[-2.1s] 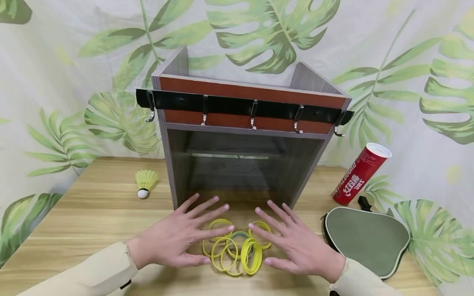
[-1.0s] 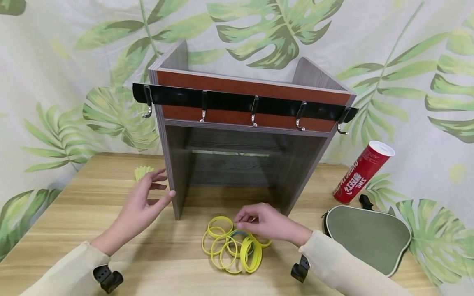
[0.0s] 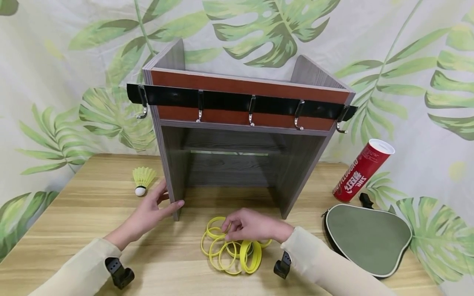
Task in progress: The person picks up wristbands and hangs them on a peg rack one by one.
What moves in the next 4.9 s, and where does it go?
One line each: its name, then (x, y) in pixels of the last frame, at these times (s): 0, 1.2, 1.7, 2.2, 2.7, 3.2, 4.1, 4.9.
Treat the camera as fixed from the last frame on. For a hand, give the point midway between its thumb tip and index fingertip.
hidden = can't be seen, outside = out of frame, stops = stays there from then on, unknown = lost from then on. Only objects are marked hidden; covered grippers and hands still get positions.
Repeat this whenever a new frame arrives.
yellow wristband: (222, 252) (195, 236) (161, 193) (141, 148) (142, 131) (144, 135) stops
right hand: (216, 236) (201, 222) (174, 186) (159, 156) (156, 145) (156, 150) (215, 206) (246, 243)

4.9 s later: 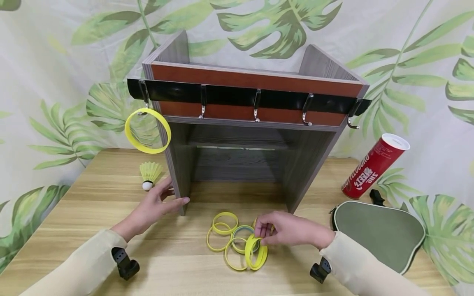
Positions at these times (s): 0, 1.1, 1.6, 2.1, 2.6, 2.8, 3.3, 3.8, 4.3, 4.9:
yellow wristband: (258, 252) (257, 256) (240, 231) (217, 195) (207, 149) (206, 136) (204, 134) stops
right hand: (251, 240) (255, 241) (240, 219) (221, 189) (213, 151) (213, 144) (208, 143) (208, 148) (215, 179) (245, 226)

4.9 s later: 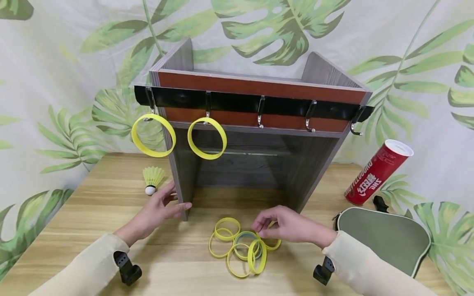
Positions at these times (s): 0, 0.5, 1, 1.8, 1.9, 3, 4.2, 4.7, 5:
yellow wristband: (257, 257) (257, 258) (261, 259) (252, 249) (250, 236) (260, 136) (256, 139) stops
right hand: (248, 232) (247, 243) (253, 245) (254, 236) (254, 224) (265, 146) (235, 192) (235, 230) (238, 238)

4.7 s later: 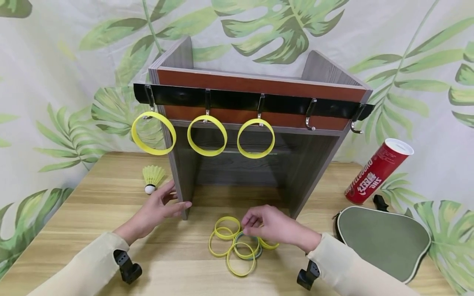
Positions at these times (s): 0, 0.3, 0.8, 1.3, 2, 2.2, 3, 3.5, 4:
yellow wristband: (241, 259) (241, 259) (241, 259) (240, 260) (238, 253) (240, 245) (265, 198) (293, 157) (305, 140)
right hand: (235, 229) (238, 237) (236, 242) (231, 244) (235, 238) (239, 230) (271, 188) (299, 154) (308, 145)

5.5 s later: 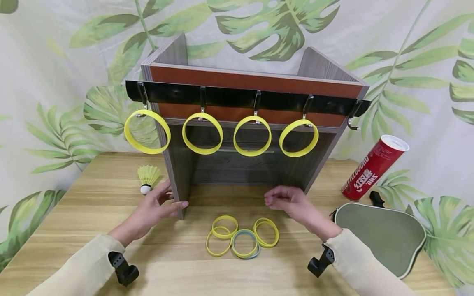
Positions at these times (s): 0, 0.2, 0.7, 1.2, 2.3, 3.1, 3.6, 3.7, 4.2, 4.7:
yellow wristband: (267, 232) (267, 232) (267, 234) (267, 234) (273, 233) (303, 198) (338, 155) (346, 147) (348, 138) (343, 140)
right hand: (259, 199) (256, 210) (255, 217) (256, 217) (268, 221) (305, 189) (341, 151) (347, 145) (349, 140) (340, 147)

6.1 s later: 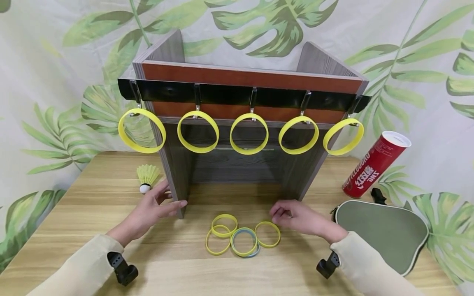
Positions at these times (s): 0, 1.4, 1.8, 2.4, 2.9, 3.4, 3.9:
yellow wristband: (267, 234) (270, 231) (267, 219) (235, 213) (192, 214) (165, 193) (143, 152)
right hand: (263, 218) (266, 220) (264, 212) (236, 205) (201, 206) (180, 186) (162, 155)

